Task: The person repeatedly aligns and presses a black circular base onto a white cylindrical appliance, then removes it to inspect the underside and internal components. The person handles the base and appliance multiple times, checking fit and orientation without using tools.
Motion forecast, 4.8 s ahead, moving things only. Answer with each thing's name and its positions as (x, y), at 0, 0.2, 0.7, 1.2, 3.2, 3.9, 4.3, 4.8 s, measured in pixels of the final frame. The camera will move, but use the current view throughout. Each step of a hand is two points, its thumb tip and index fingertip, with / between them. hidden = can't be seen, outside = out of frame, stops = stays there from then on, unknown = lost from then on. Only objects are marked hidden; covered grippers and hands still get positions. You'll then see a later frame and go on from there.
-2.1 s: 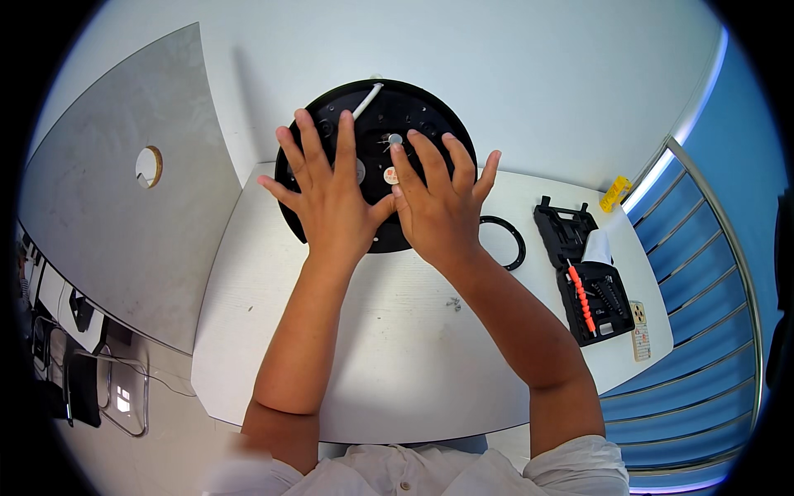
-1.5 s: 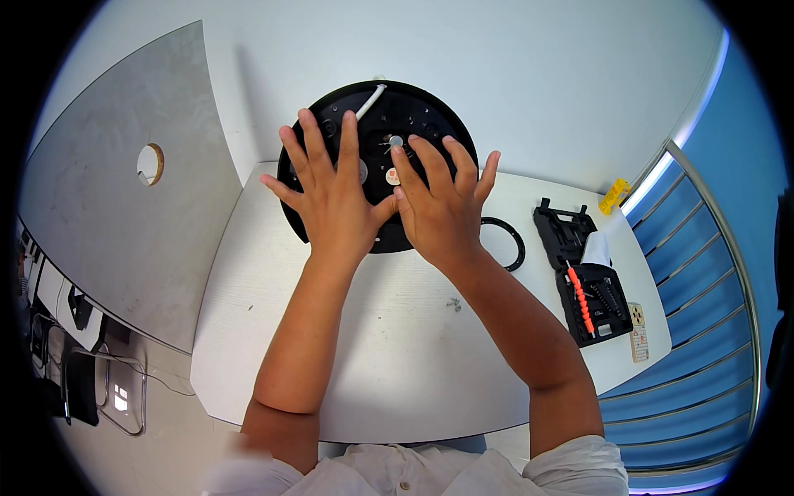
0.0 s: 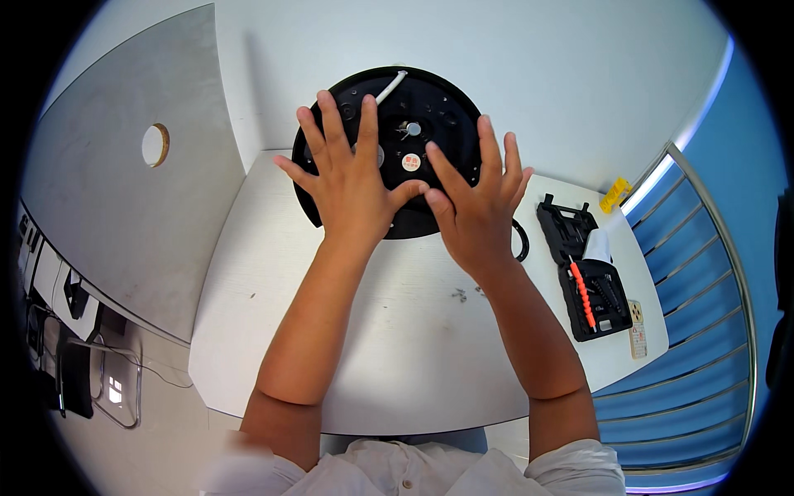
right hand: (432, 188)/(430, 156) (455, 159)/(435, 137) (445, 157)/(425, 138) (425, 159)/(413, 140) (758, 189)/(756, 151) (431, 136)/(428, 127) (428, 134)/(425, 127) (522, 276)/(515, 269)

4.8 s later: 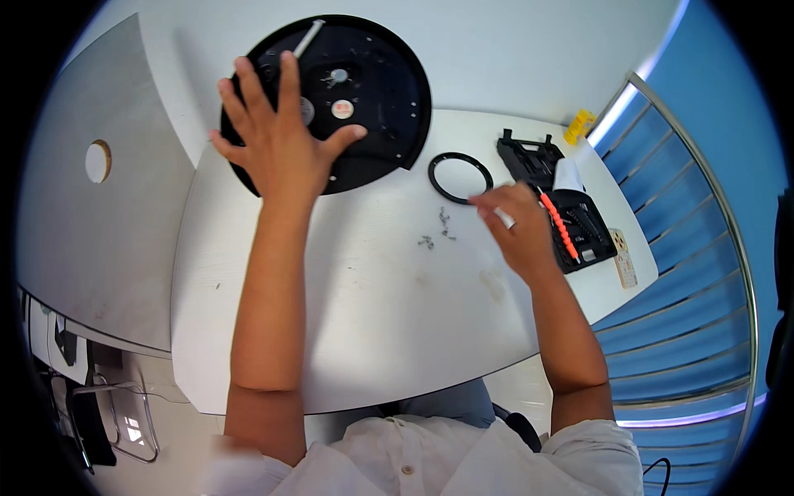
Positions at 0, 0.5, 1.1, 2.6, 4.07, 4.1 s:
left hand: (354, 128)/(292, 54) (352, 124)/(299, 50) (353, 125)/(300, 50) (355, 136)/(300, 59) (369, 134)/(311, 55) (369, 134)/(311, 55)
right hand: (485, 210)/(476, 203) (447, 242)/(442, 239) (457, 239)/(456, 235) (433, 168)/(438, 165) (375, 96)/(378, 93) (374, 96)/(377, 92)

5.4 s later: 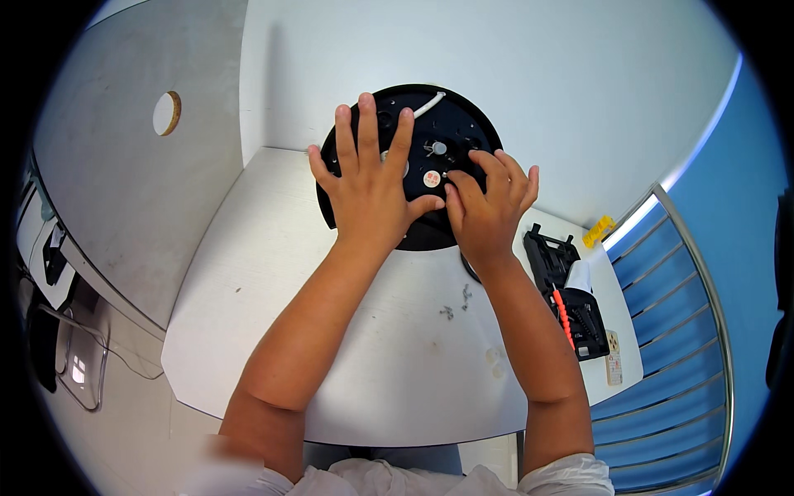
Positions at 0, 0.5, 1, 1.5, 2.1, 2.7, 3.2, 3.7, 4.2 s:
small silver screw: hidden hidden hidden (472, 294) (425, 169) hidden hidden hidden hidden
right hand: (451, 187)/(455, 180) (477, 289)/(475, 288) (497, 283)/(493, 280) (477, 294)/(479, 294) (433, 173)/(439, 172) (429, 169)/(435, 167) (432, 165)/(433, 162) (432, 161)/(430, 163) (427, 160)/(431, 154)

